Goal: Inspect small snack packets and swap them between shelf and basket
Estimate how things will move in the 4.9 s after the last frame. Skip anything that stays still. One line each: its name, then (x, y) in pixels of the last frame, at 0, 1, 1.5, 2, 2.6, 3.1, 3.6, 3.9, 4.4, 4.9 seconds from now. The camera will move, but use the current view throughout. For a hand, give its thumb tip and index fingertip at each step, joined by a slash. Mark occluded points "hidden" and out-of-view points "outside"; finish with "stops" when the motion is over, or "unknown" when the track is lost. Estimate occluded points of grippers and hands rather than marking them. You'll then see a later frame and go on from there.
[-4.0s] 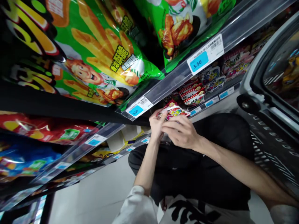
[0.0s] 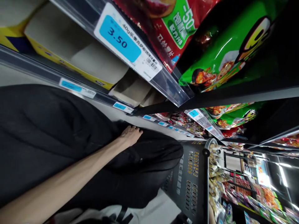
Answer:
red and white candy packet: hidden hidden (220, 164) (192, 163) (155, 133) (161, 131) (161, 132) (159, 130) (156, 133) (154, 121)

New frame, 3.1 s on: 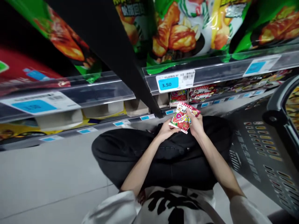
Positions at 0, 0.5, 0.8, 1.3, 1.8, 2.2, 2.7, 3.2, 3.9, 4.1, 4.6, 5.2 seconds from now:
red and white candy packet: (183, 118) (184, 119) (182, 118) (179, 122) (169, 113) (177, 113) (179, 114) stops
left hand: (182, 129)/(178, 121) (182, 133)/(179, 124) (182, 130)/(178, 121) (173, 128)/(179, 117) (171, 121)/(169, 111) (173, 121)/(177, 118) (175, 124)/(175, 124) (181, 128)/(180, 129) stops
right hand: (186, 108)/(187, 110) (188, 109)/(188, 111) (185, 109)/(184, 111) (182, 109)/(183, 112) (179, 113)/(181, 109) (187, 108)/(188, 108) (175, 119)/(177, 112) (187, 106)/(182, 109) stops

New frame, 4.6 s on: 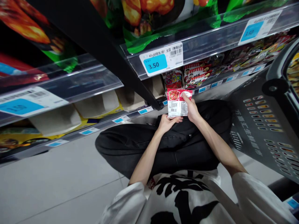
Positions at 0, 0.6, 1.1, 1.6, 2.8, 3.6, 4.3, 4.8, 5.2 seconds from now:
right hand: (183, 92)/(179, 95) (183, 93)/(179, 96) (185, 92)/(178, 95) (184, 92)/(178, 94) (174, 105)/(175, 100) (175, 104)/(176, 101) (179, 99)/(178, 99) stops

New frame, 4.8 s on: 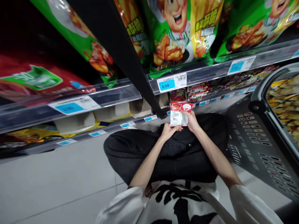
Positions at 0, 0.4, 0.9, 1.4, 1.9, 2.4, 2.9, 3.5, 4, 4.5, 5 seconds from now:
red and white candy packet: (180, 114) (181, 114) (181, 114) (179, 119) (177, 120) (177, 120) (175, 117) (176, 118) (176, 119) (177, 119) (173, 117)
left hand: (181, 125)/(181, 127) (181, 125)/(181, 127) (183, 126)/(182, 128) (182, 135)/(181, 129) (182, 142)/(177, 128) (176, 133)/(165, 119) (172, 128)/(168, 115) (173, 129)/(166, 114) (174, 129)/(167, 115) (176, 131)/(171, 116) (172, 126)/(172, 121)
right hand: (182, 110)/(181, 111) (182, 111)/(181, 110) (185, 111)/(182, 112) (180, 114)/(178, 114) (178, 116)/(177, 116) (177, 116)/(176, 115) (176, 114)/(174, 114) (175, 114)/(174, 115) (176, 115)/(175, 116) (177, 114)/(176, 116) (182, 108)/(174, 113)

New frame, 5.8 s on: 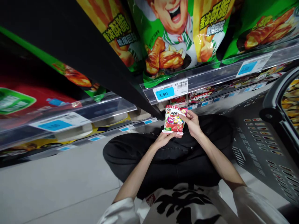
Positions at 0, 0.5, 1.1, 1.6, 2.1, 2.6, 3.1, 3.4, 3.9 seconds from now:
red and white candy packet: (175, 121) (174, 122) (173, 122) (173, 123) (172, 120) (174, 118) (182, 124) (183, 106) (181, 102)
left hand: (177, 132)/(180, 135) (177, 134)/(180, 138) (178, 134)/(180, 136) (177, 134)/(180, 137) (176, 132)/(179, 136) (183, 146)/(185, 141) (177, 127)/(181, 118) (172, 110)/(182, 101) (178, 103)/(182, 98)
right hand: (179, 115)/(182, 112) (177, 115)/(177, 115) (176, 117)/(175, 115) (175, 119)/(175, 116) (172, 126)/(172, 119) (177, 128)/(177, 121) (183, 126)/(182, 121) (195, 113)/(193, 112) (191, 115)/(190, 115)

